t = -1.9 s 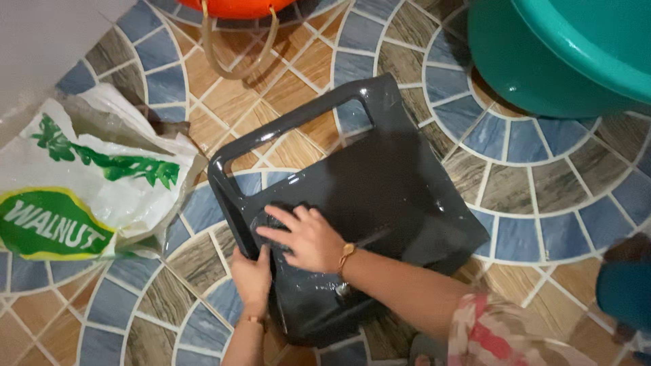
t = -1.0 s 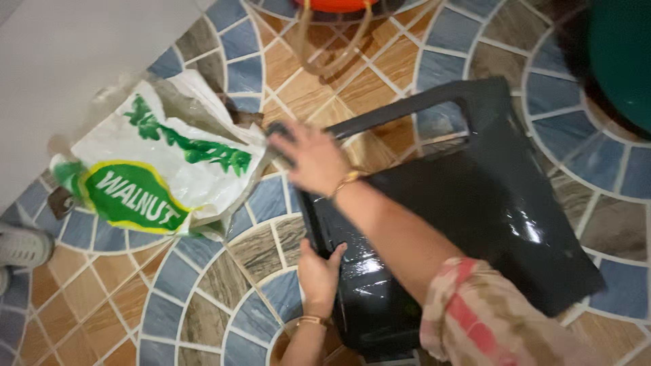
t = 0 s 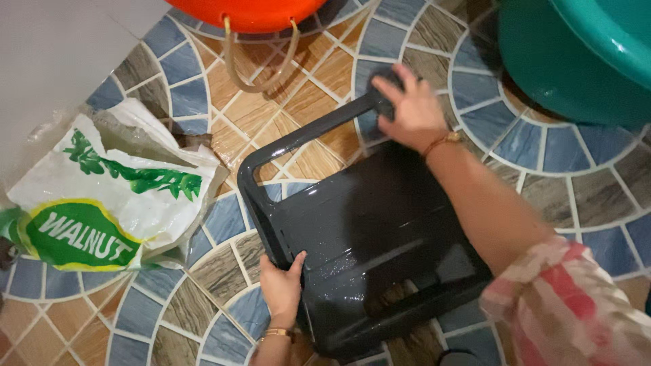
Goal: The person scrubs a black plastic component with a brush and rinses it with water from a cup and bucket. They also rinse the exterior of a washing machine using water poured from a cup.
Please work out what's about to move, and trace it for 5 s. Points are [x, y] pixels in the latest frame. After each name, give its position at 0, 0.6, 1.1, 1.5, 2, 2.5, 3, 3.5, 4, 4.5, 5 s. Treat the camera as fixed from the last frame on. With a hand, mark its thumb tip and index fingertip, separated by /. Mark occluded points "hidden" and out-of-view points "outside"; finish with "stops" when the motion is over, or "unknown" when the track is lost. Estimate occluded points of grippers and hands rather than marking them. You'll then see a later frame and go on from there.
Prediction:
black plastic panel: [371, 224] [373, 225] [389, 221] [390, 221] [383, 218] [390, 218] [387, 220] [382, 204] [375, 212] [372, 217] [369, 221]
black scrub brush with green bristles: [387, 94] [392, 96] [298, 224] [267, 223] [308, 126] [283, 179] [289, 218] [303, 280] [323, 210] [289, 209] [386, 220]
left hand: [303, 255]/[279, 259] [304, 256]/[278, 253] [307, 259]/[280, 258] [302, 261]/[278, 256] [289, 261]/[276, 259] [293, 260]/[276, 250] [298, 272]/[279, 257] [313, 305]/[305, 296] [294, 275]/[280, 276] [289, 270]/[278, 272] [286, 269]/[276, 270]
right hand: [384, 129]/[380, 91] [389, 120]/[385, 81] [307, 254]/[286, 219] [272, 250]/[250, 217] [315, 153]/[296, 123] [279, 205]/[269, 171] [298, 239]/[272, 212] [329, 306]/[291, 292] [329, 237]/[313, 206] [295, 234]/[283, 195] [386, 249]/[372, 211]

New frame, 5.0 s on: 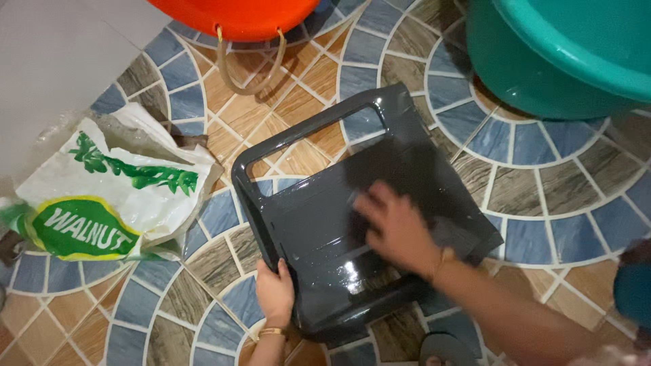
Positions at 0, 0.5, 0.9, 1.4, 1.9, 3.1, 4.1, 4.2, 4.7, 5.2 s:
black plastic panel: [358, 213] [355, 209] [354, 209] [356, 208] [371, 206] [369, 203] [378, 197] [379, 201] [380, 199] [369, 208]
black scrub brush with green bristles: [371, 208] [402, 113] [384, 113] [433, 147] [295, 254] [308, 235] [286, 233] [277, 212] [287, 224] [295, 242]
left hand: [281, 260]/[271, 262] [282, 258]/[272, 257] [282, 256]/[273, 260] [282, 256]/[273, 259] [270, 258]/[282, 253] [275, 258]/[283, 264] [282, 258]/[290, 263] [281, 258]/[288, 260] [281, 257]/[289, 258] [282, 256]/[287, 265]
right hand: [372, 236]/[358, 201] [394, 139]/[392, 104] [375, 144]/[366, 112] [429, 174]/[427, 139] [299, 284]/[279, 256] [312, 265]/[293, 228] [278, 259]/[276, 218] [270, 239]/[267, 199] [285, 254]/[275, 213] [298, 270]/[280, 230]

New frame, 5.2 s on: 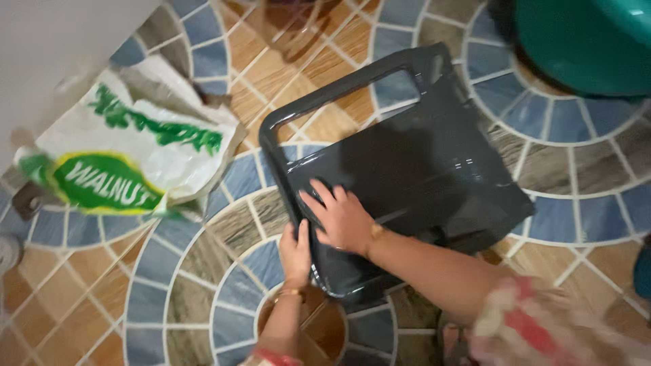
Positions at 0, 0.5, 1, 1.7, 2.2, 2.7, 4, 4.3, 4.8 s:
black plastic panel: [389, 178] [382, 178] [384, 172] [375, 91] [232, 341] [328, 320] [334, 294] [335, 279] [359, 290]
black scrub brush with green bristles: [317, 205] [427, 160] [513, 153] [535, 124] [477, 142] [387, 220] [365, 184] [378, 275] [394, 240]
left hand: [299, 220]/[303, 230] [304, 217]/[300, 220] [305, 216]/[295, 222] [207, 191]/[161, 157] outside [240, 256]/[271, 254] [366, 287]/[354, 205] [349, 305]/[314, 240] [315, 288]/[305, 240]
right hand: [318, 232]/[303, 192] [407, 193]/[414, 149] [510, 159]/[534, 118] [567, 108]/[509, 113] [519, 118]/[470, 124] [384, 208]/[365, 200] [352, 244]/[341, 70] [390, 330]/[340, 195] [415, 281]/[376, 159]

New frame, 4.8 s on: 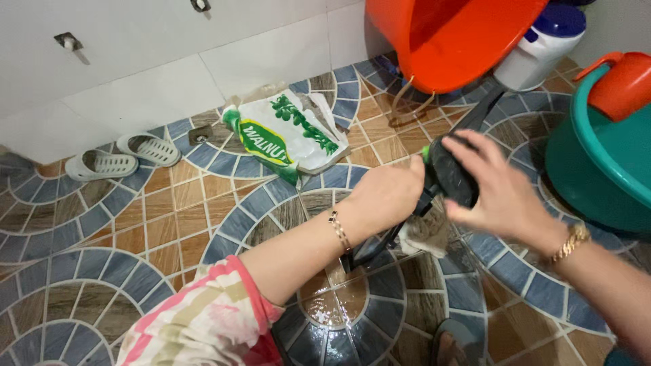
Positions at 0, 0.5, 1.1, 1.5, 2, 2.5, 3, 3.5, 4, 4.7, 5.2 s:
black plastic panel: [425, 195] [426, 185] [421, 183] [414, 192] [397, 188] [406, 162] [404, 158] [402, 172] [401, 174] [394, 191] [444, 180]
black scrub brush with green bristles: [452, 173] [482, 138] [448, 159] [471, 137] [440, 142] [368, 233] [367, 221] [437, 138] [423, 149] [455, 128] [555, 79]
left hand: [406, 184]/[409, 164] [401, 181]/[403, 169] [399, 174]/[401, 160] [393, 214]/[418, 163] [379, 219]/[403, 169] [339, 141]/[382, 161] [337, 129]/[394, 148] [362, 128]/[408, 152] [372, 203]/[400, 162] [420, 160]/[419, 146] [416, 169]/[420, 157]
right hand: [454, 197]/[458, 134] [468, 162]/[485, 107] [440, 186]/[458, 125] [456, 160]/[473, 100] [428, 158]/[444, 99] [375, 256]/[359, 183] [378, 260]/[349, 210] [424, 159]/[439, 98] [415, 168]/[434, 108] [445, 160]/[448, 101] [528, 101]/[581, 22]

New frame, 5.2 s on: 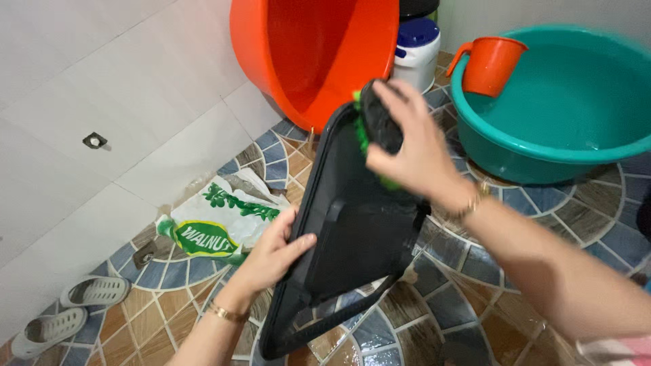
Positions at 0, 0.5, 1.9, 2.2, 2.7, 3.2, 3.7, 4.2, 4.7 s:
black plastic panel: [346, 234] [338, 246] [318, 251] [324, 247] [336, 251] [335, 248] [331, 247] stops
black scrub brush with green bristles: [379, 127] [379, 163] [383, 172] [390, 178] [407, 183] [399, 181] [397, 183] [394, 181] [397, 191]
left hand: [315, 235]/[317, 221] [300, 267]/[312, 223] [289, 224]/[291, 195] [298, 215]/[298, 191] [314, 224]/[311, 198] [315, 221]/[310, 198] [315, 221]/[309, 197] [309, 224]/[303, 201] [308, 226]/[300, 203]
right hand: [370, 151]/[374, 80] [378, 179]/[378, 115] [406, 206]/[366, 145] [417, 207]/[381, 154] [441, 219]/[388, 166] [422, 215]/[383, 163] [425, 217]/[381, 166] [416, 223]/[374, 170] [417, 220]/[380, 166]

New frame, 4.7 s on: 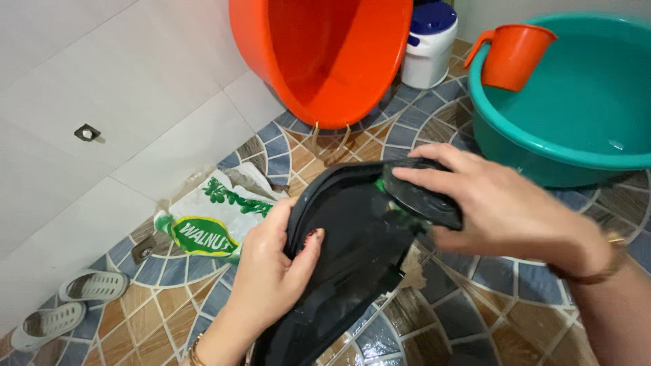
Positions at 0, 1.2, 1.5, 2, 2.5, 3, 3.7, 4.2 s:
black plastic panel: [344, 259] [334, 254] [334, 255] [331, 255] [327, 253] [328, 249] [331, 255] [326, 258]
black scrub brush with green bristles: [420, 194] [389, 220] [381, 236] [389, 232] [392, 224] [374, 226] [380, 175] [408, 182]
left hand: [322, 232]/[313, 207] [300, 212]/[283, 192] [301, 213]/[289, 192] [291, 214]/[278, 192] [284, 213]/[275, 190] [282, 209]/[278, 199] [306, 223]/[284, 213] [278, 239]/[252, 222]
right hand: [443, 227]/[402, 165] [386, 259]/[374, 205] [384, 270]/[364, 224] [391, 277]/[370, 221] [391, 247]/[378, 222] [372, 261]/[363, 224] [378, 211]/[367, 145] [418, 212]/[392, 164]

